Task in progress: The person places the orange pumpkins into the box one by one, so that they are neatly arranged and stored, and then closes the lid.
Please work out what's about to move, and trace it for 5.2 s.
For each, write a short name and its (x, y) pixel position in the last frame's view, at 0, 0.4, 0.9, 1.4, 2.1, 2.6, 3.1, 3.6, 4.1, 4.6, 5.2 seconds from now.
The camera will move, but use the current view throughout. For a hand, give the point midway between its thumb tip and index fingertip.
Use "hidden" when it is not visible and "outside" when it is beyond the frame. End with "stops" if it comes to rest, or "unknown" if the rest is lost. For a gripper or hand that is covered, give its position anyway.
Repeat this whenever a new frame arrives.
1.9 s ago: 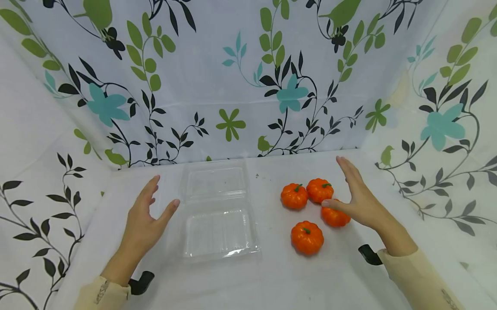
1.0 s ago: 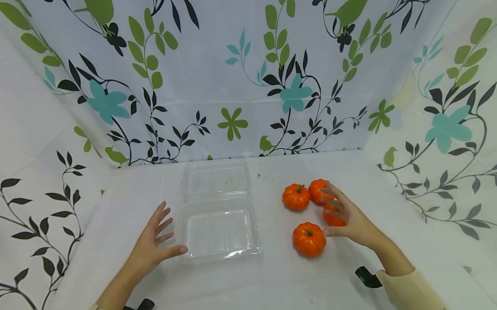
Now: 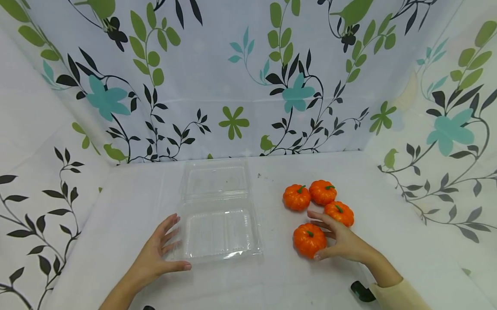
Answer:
small orange pumpkin: (309, 240) (309, 240) (308, 240) (301, 240) (280, 236) (259, 228) (239, 217) (225, 207) (218, 210) (209, 220) (204, 229)
right hand: (306, 232) (304, 235) (302, 238) (295, 237) (277, 232) (257, 225) (238, 214) (225, 205) (217, 207) (208, 217) (202, 227)

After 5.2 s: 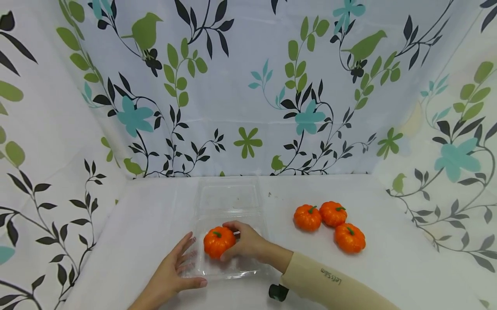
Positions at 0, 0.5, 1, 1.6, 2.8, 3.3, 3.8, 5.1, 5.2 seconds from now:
right hand: (217, 241) (214, 240) (214, 237) (226, 236) (233, 221) (251, 206) (285, 187) (311, 204) (310, 206)

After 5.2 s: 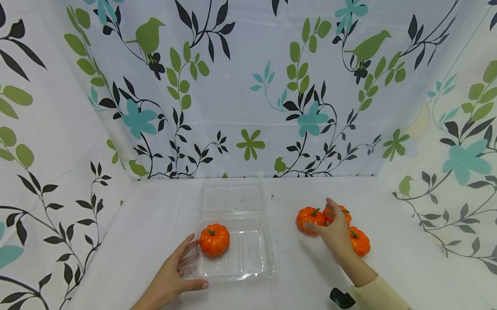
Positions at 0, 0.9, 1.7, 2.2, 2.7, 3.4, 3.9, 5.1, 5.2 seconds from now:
small orange pumpkin: (310, 220) (308, 221) (303, 224) (303, 224) (296, 220) (283, 222) (273, 226) (258, 230) (257, 231)
right hand: (313, 209) (305, 220) (301, 223) (301, 224) (297, 219) (283, 222) (274, 225) (258, 228) (257, 229)

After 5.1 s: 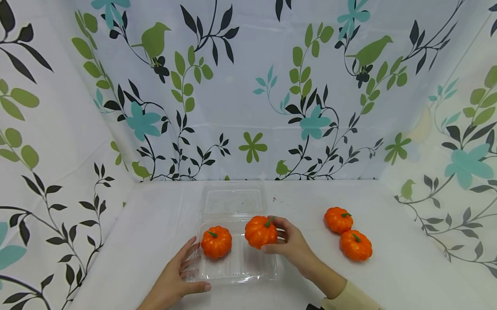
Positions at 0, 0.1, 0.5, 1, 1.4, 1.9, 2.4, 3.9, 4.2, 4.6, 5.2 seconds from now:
small orange pumpkin: (261, 232) (259, 233) (255, 235) (252, 236) stops
right hand: (261, 230) (259, 231) (253, 234) (250, 236) (250, 238) (250, 239) (249, 240) (259, 255) (255, 255) (256, 253) (277, 244)

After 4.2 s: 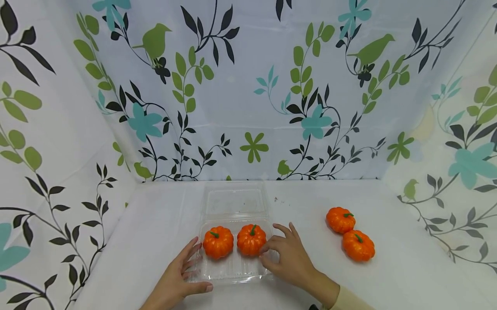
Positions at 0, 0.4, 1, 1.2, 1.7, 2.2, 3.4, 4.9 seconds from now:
right hand: (257, 255) (258, 253) (278, 244) (290, 234) (325, 224) (348, 227) (356, 244) (354, 242)

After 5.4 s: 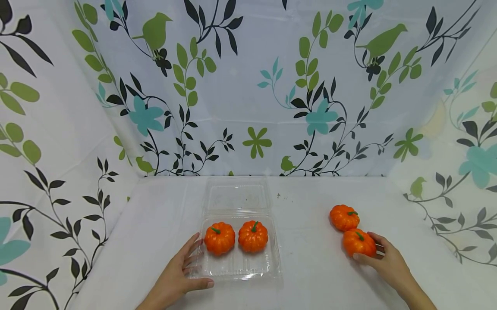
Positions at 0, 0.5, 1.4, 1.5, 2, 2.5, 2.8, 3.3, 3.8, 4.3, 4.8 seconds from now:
small orange pumpkin: (359, 244) (351, 245) (319, 250) (314, 249) (282, 249) (259, 250) (247, 250) (231, 252) (224, 259) (220, 262) (215, 263)
right hand: (356, 240) (348, 240) (321, 244) (316, 243) (283, 241) (262, 242) (250, 242) (236, 245) (231, 250) (226, 253) (224, 256)

